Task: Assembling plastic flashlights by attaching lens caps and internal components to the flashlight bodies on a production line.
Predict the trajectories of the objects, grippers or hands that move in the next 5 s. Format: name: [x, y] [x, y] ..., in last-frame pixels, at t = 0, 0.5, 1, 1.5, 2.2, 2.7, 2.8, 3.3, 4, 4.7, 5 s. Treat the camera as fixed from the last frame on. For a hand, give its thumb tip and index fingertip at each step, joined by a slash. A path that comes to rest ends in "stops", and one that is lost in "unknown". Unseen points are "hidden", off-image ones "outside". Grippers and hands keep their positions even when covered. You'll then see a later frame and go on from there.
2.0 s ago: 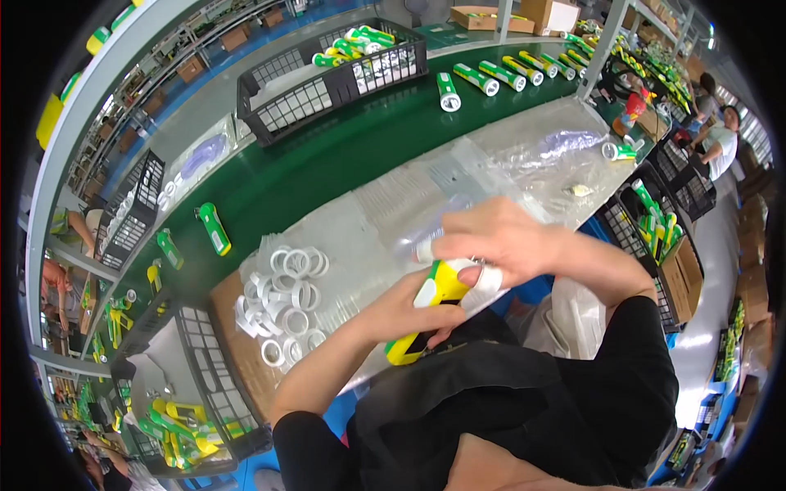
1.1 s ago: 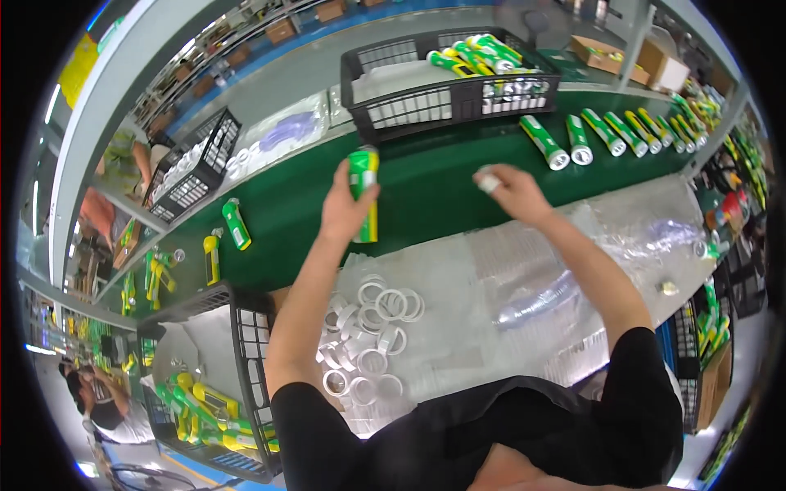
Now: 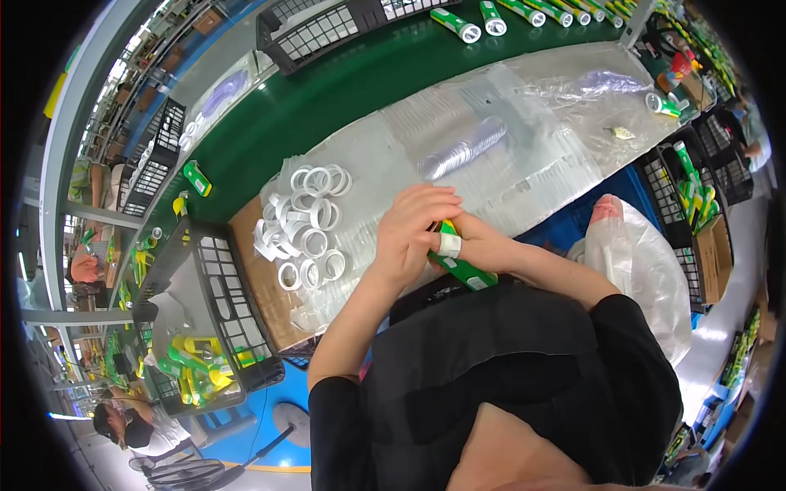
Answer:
green and yellow flashlight: [462, 260] [478, 222] [448, 258] [429, 205] [444, 205] [461, 197] [461, 196] [461, 203] [462, 205] [479, 237] [398, 90]
white plastic ring: [332, 264] [332, 264] [332, 264] [335, 268] [418, 167] [466, 162] [466, 162] [465, 157] [466, 156] [517, 193] [416, 70]
clear plastic lens: hidden hidden hidden [430, 167] [451, 163] [466, 160] [466, 159] hidden hidden hidden hidden
left hand: [428, 234]/[456, 209] [435, 183]/[421, 150] [429, 233]/[436, 203] [342, 279]/[349, 238] [433, 199]/[421, 168] [469, 194]/[461, 157] [473, 193]/[464, 158] [475, 189]/[470, 155] [477, 183]/[468, 156] [500, 258]/[508, 204] [392, 109]/[364, 76]
right hand: [424, 237]/[415, 222] [466, 184]/[448, 180] [428, 237]/[413, 224] [425, 181]/[410, 162] [430, 186]/[412, 156] [502, 174]/[467, 151] [508, 168]/[470, 151] [479, 169]/[490, 139] [468, 172]/[491, 139] [502, 214]/[475, 173] [400, 59]/[401, 56]

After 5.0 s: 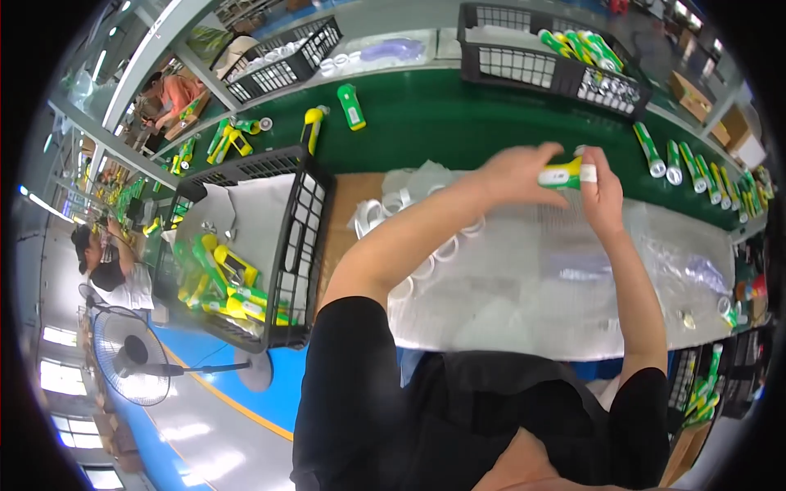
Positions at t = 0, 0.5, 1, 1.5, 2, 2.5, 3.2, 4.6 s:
green and yellow flashlight: [562, 176] [613, 133] [644, 168] stops
green and yellow flashlight: [351, 107] [351, 96] [580, 253] [558, 372] [576, 356] [548, 364] [547, 332] [579, 351]
white plastic ring: [586, 169] [622, 154] [652, 187] stops
white plastic ring: [421, 268] [421, 268] [421, 268] [421, 268] [421, 268] [421, 268] [403, 288] [596, 296]
clear plastic lens: hidden hidden hidden hidden hidden hidden [550, 278] [594, 290]
left hand: [557, 196]/[549, 147] [369, 113]/[361, 100] [538, 246]/[528, 199] [551, 304]/[560, 308] [547, 277]/[551, 243] [539, 322]/[561, 303] [409, 297]/[413, 265] [579, 319]/[591, 296]
right hand: [589, 159]/[587, 153] [615, 148]/[626, 141] [572, 204]/[550, 201] [539, 327]/[529, 302] [580, 308]/[565, 288] [548, 315]/[534, 297] [547, 293]/[541, 256] [606, 311]/[604, 293]

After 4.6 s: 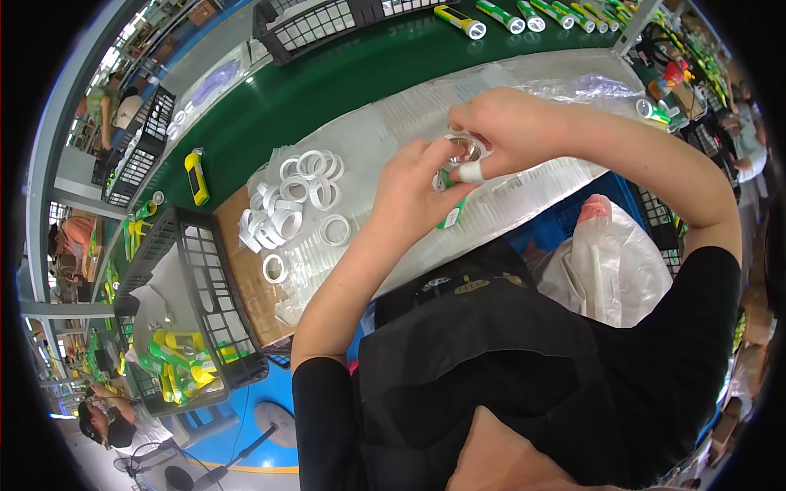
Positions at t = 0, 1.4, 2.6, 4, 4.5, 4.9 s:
green and yellow flashlight: [451, 200] [449, 188] [436, 208] [452, 21] stops
green and yellow flashlight: [196, 178] [196, 178] [196, 178] [414, 159] [449, 242] [474, 217]
white plastic ring: [463, 150] [467, 153] [481, 156] [471, 29] stops
left hand: [472, 185]/[462, 155] [475, 183]/[467, 155] [473, 239]/[471, 157] [384, 159]/[356, 132] [431, 213]/[438, 179] [437, 163]/[418, 127]
right hand: [491, 160]/[475, 144] [488, 167]/[470, 139] [490, 179]/[461, 134] [403, 127]/[393, 128] [420, 233]/[407, 211] [465, 175]/[448, 165]

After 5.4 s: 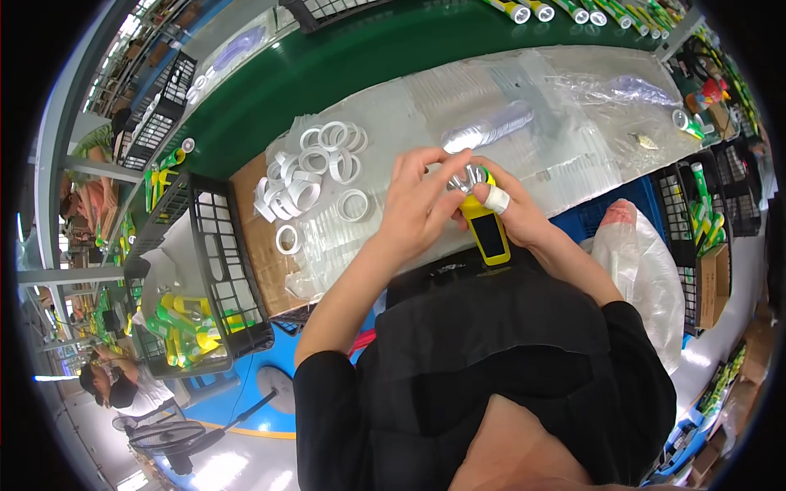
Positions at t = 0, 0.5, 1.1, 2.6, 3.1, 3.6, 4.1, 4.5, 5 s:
green and yellow flashlight: [485, 225] [441, 239] [435, 181] [457, 186] [449, 200] [448, 188] [454, 250] [410, 67] [491, 16]
green and yellow flashlight: [156, 185] [156, 185] [156, 185] [156, 185] [156, 185] [156, 185] [156, 185] [156, 185] [180, 167]
white plastic ring: [352, 205] [352, 205] [381, 157] [467, 127] [479, 134] [465, 128] [438, 205] [429, 82] [499, 31]
clear plastic lens: [452, 176] [442, 163] [429, 148] hidden hidden hidden [458, 194] [439, 83] hidden
left hand: [452, 187]/[459, 151] [420, 214]/[427, 185] [394, 181]/[365, 151] [481, 162]/[472, 131] [493, 164]/[479, 138] [472, 154]/[467, 127] [485, 203]/[453, 192] [382, 116]/[353, 80] [202, 156]/[189, 163]
right hand: [473, 180]/[452, 168] [424, 197]/[410, 184] [419, 165]/[409, 136] [476, 144]/[491, 109] [483, 155]/[491, 112] [468, 141]/[481, 108] [464, 254]/[445, 229] [436, 73]/[414, 54] [516, 14]/[492, 1]

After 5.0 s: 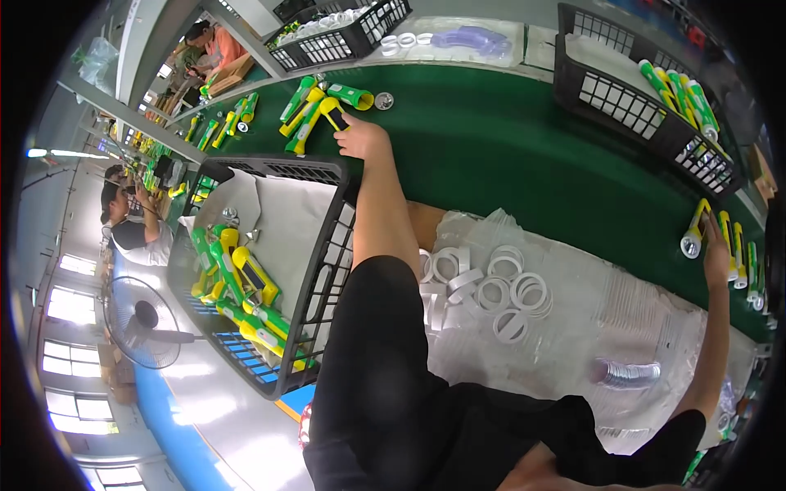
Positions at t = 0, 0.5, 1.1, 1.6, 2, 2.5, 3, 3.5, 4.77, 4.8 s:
green and yellow flashlight: [696, 228] [716, 289] stops
green and yellow flashlight: [334, 115] [446, 154] outside outside outside outside outside outside [536, 490] [536, 489]
white plastic ring: [690, 247] [707, 300] stops
left hand: [363, 119]/[344, 114] [467, 165]/[451, 141] [577, 382]/[594, 334] [562, 436]/[576, 425] [593, 397]/[612, 364] [575, 406]/[605, 384] [546, 436]/[569, 429] [529, 440]/[563, 426] [529, 441]/[567, 421] [530, 439]/[567, 419]
right hand: [711, 243]/[706, 215] [612, 243]/[600, 221] [566, 441]/[559, 393] [535, 456]/[539, 417] [601, 429]/[598, 396] [588, 438]/[587, 403] [550, 432]/[548, 402] [542, 442]/[538, 394] [526, 439]/[542, 397] [524, 438]/[542, 397]

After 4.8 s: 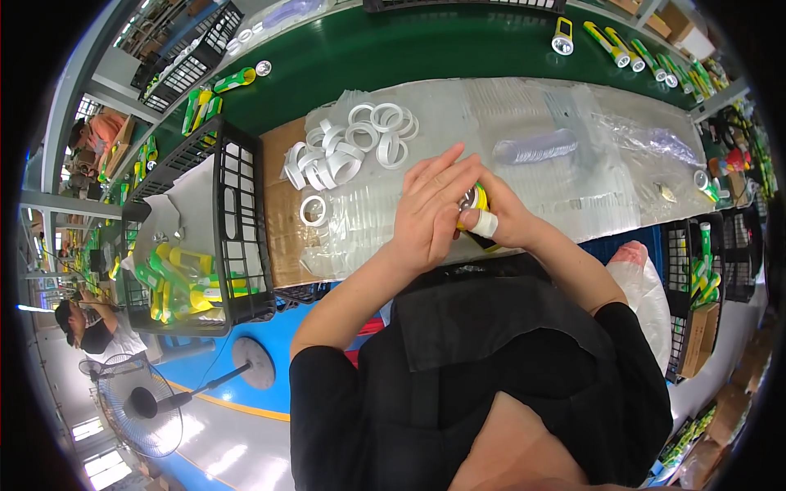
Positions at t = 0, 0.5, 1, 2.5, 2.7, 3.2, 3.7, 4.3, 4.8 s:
green and yellow flashlight: [478, 216] [481, 186] [476, 176] [513, 187] [506, 180] stops
white plastic ring: [313, 211] [313, 211] [358, 180] [535, 158] [531, 142] stops
clear plastic lens: hidden [484, 163] [474, 152] [533, 156] [534, 153] [534, 144] stops
left hand: [450, 203]/[475, 169] [392, 190]/[362, 157] [383, 196]/[361, 180] [531, 186]/[535, 157] [530, 176]/[534, 144] [531, 179]/[535, 150] [533, 171]/[534, 145] [529, 174]/[530, 144] [527, 177]/[530, 148]
right hand: [454, 217]/[445, 178] [484, 187]/[468, 150] [468, 163]/[460, 136] [553, 175]/[547, 153] [533, 162]/[546, 136] [547, 169]/[543, 134] [532, 160]/[546, 129] [528, 163]/[540, 127] [542, 170]/[534, 131]

